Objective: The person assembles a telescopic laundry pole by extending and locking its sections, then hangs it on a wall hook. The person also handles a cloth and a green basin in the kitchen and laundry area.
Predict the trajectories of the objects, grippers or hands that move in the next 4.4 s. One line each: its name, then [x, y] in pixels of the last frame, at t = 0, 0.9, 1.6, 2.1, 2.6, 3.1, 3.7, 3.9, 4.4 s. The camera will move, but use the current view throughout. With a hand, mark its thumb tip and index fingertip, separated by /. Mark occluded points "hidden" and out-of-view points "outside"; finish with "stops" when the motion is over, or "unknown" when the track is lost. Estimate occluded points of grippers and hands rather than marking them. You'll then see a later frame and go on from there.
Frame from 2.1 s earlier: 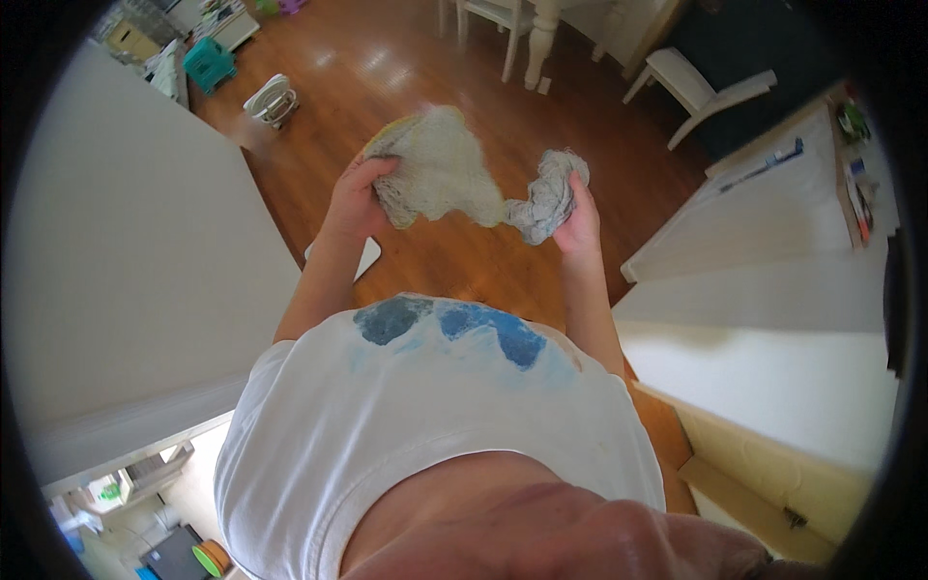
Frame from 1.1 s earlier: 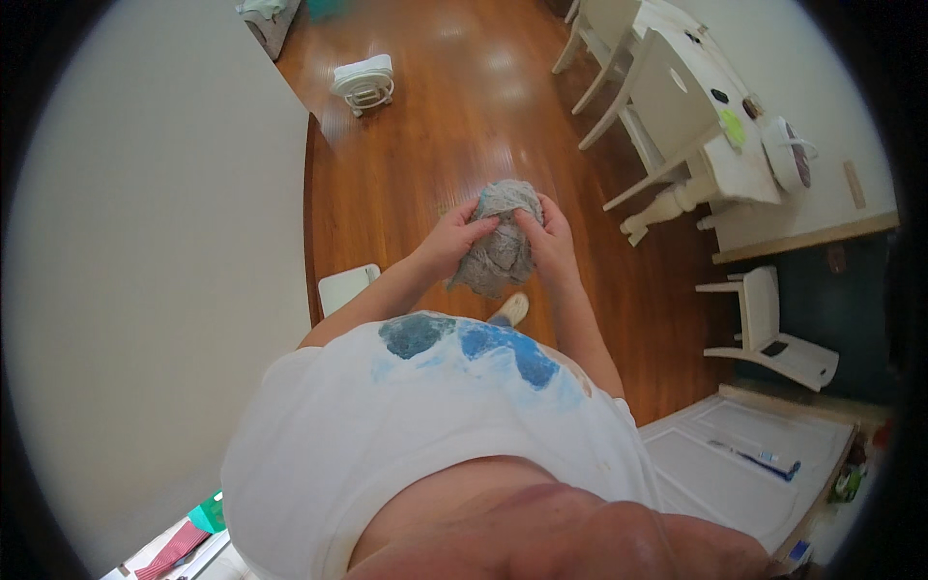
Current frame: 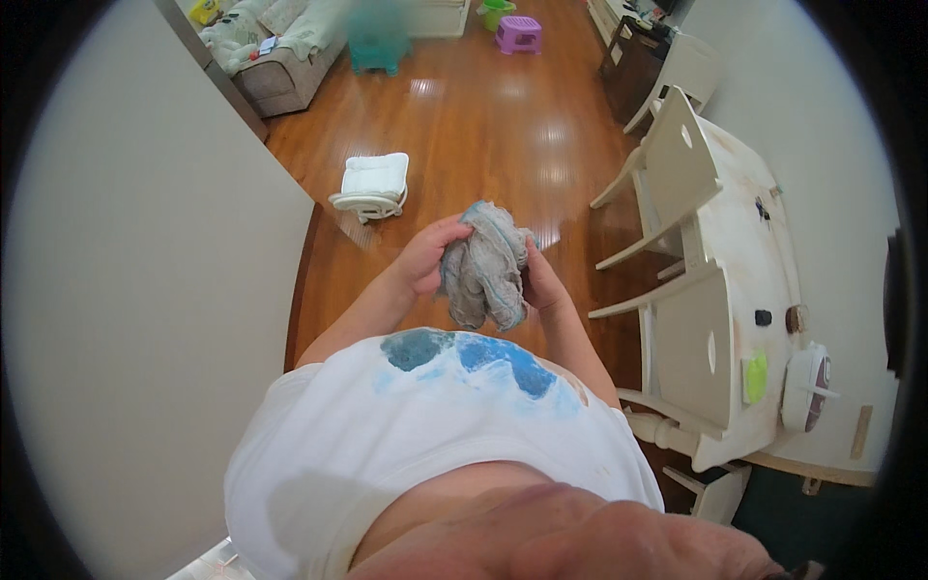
bunch of grey cleaning cloths: [484, 265] [555, 87] [534, 28] outside outside outside outside outside outside
left hand: [467, 223]/[490, 219] [528, 65]/[535, 68] [527, 11]/[536, 18] outside outside outside outside outside outside
right hand: [516, 237]/[496, 235] [578, 69]/[568, 77] [538, 23]/[539, 30] outside outside outside outside outside outside

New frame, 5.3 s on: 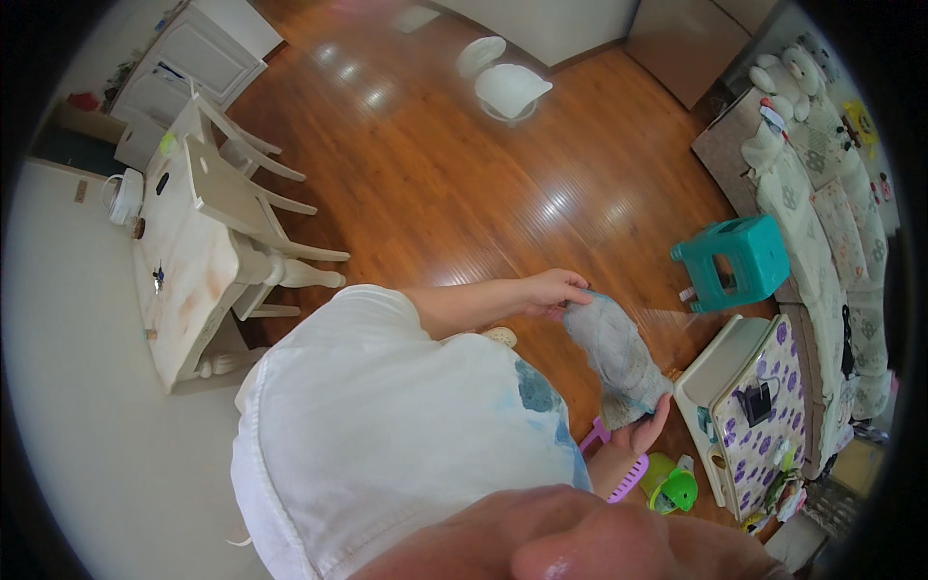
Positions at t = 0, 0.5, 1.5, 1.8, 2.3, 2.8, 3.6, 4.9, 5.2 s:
bunch of grey cleaning cloths: [616, 355] [623, 416] outside outside outside outside outside outside outside
left hand: [591, 298]/[593, 295] [624, 366]/[624, 350] [602, 568]/[602, 566] outside outside outside outside outside outside
right hand: [668, 396]/[657, 372] [665, 461]/[655, 434] outside outside outside outside outside outside outside

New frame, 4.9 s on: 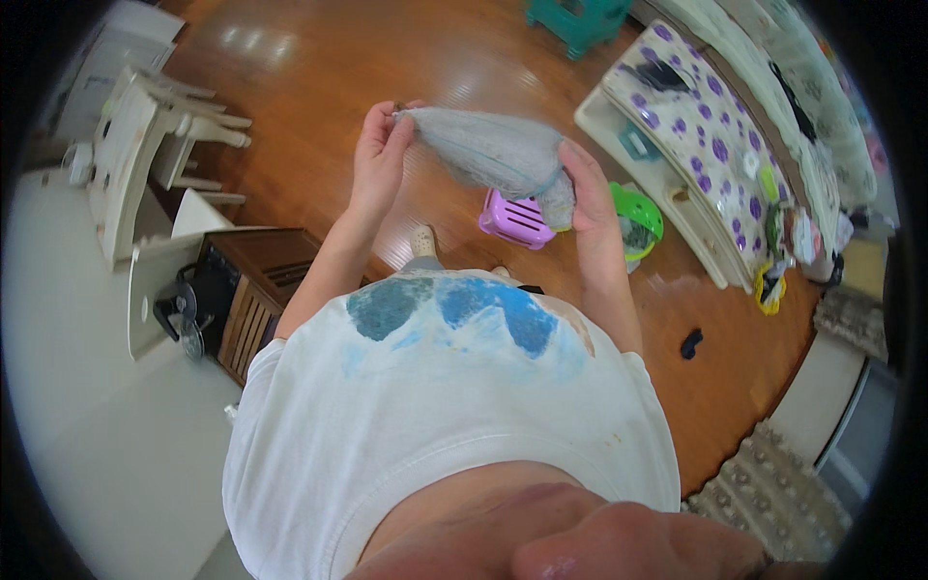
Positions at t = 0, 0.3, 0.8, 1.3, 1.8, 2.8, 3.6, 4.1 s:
bunch of grey cleaning cloths: [496, 154] [382, 138] [272, 129] [222, 98] [213, 30] [170, 27] outside outside
left hand: [406, 116]/[407, 103] [299, 125]/[299, 115] [264, 153]/[274, 135] [203, 95]/[207, 86] [208, 35]/[205, 40] [169, 24]/[177, 18] [163, 1]/outside outside
right hand: [562, 149]/[546, 137] [450, 100]/[435, 100] [267, 90]/[258, 98] [261, 71]/[259, 73] outside/[219, 8] [173, 25]/[173, 21] outside outside

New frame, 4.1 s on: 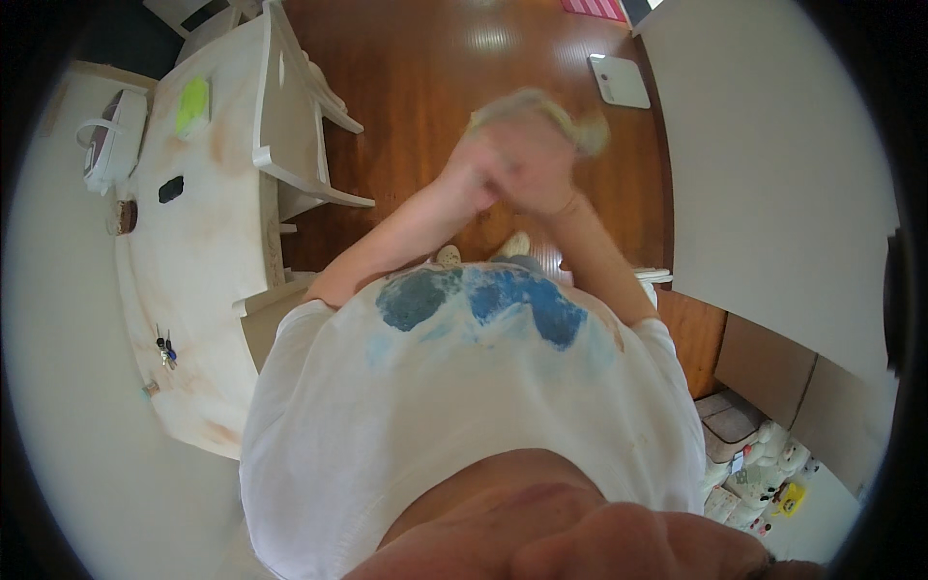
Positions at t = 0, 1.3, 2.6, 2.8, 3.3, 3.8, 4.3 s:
bunch of grey cleaning cloths: [539, 113] outside outside outside hidden outside hidden
left hand: [507, 105]/[524, 102] outside outside outside unknown
right hand: [482, 150]/[489, 129] outside outside outside unknown

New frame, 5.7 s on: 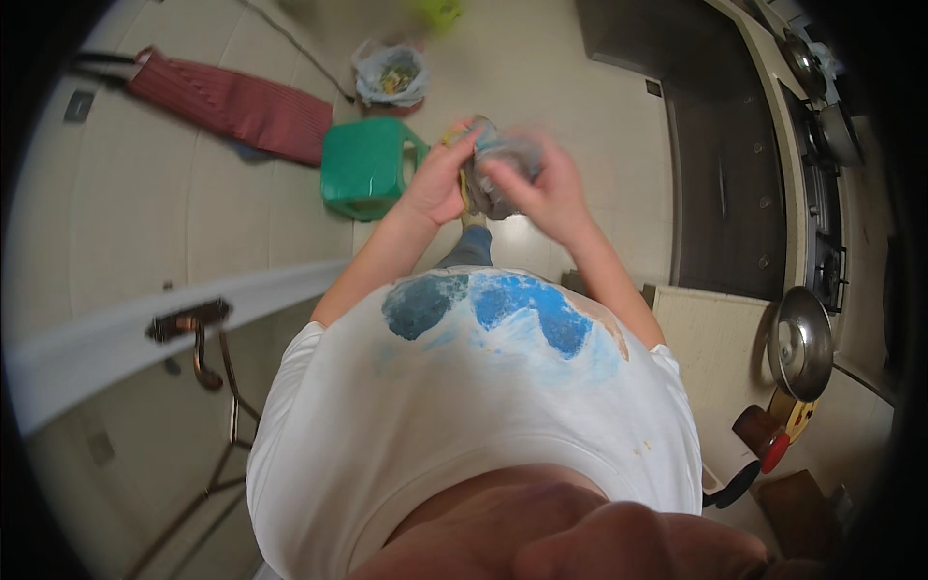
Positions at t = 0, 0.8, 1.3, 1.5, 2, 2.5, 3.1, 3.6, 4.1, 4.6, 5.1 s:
bunch of grey cleaning cloths: [497, 171] [544, 11] outside outside outside outside hidden hidden hidden hidden hidden
left hand: [470, 126]/[485, 116] outside outside outside outside outside unknown
right hand: [510, 150]/[516, 137] outside outside outside outside outside outside outside outside outside outside

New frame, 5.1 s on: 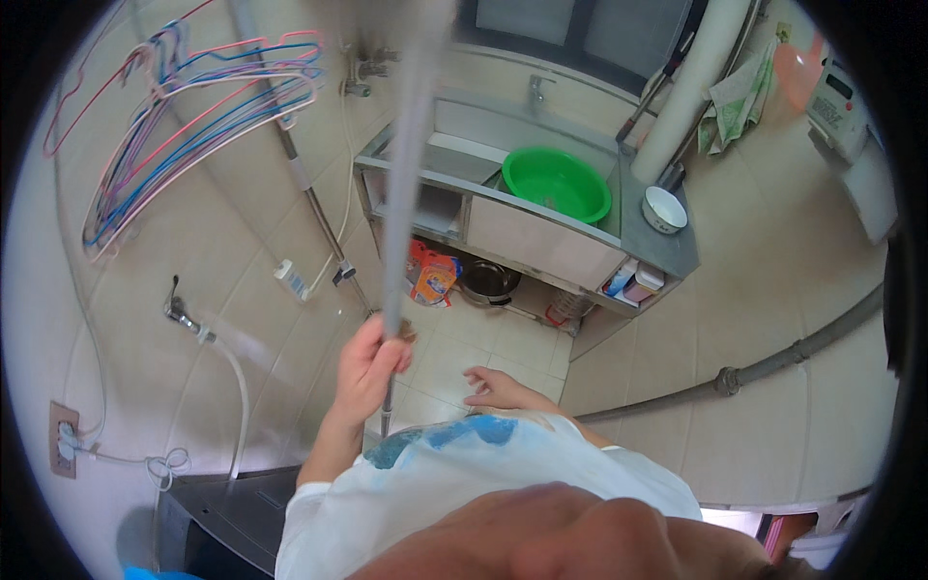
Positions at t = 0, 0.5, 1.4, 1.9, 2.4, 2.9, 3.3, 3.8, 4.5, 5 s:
silver telescopic laundry pole: [397, 261] [568, 123] [580, 98] [586, 99] [616, 116] [659, 128] [645, 96] [604, 42] outside outside
frosted sliding window pane: [522, 20] [522, 20] [522, 20] [522, 20] [576, 12] [617, 23] outside stops
left hand: [391, 339]/[397, 340] [581, 70]/[582, 84] [583, 57]/[583, 61] [590, 69]/[585, 71] [624, 90]/[620, 90] [671, 110]/[662, 109] [652, 62]/[649, 64] outside [459, 180]/[455, 177] [449, 184]/[444, 178]
right hand: [469, 403]/[468, 379] [490, 295]/[486, 269] [575, 193]/[568, 201] [583, 196]/[578, 206] [598, 208]/[593, 218] [619, 216]/[611, 221] [580, 248]/[579, 253] [584, 242]/[586, 248] outside outside

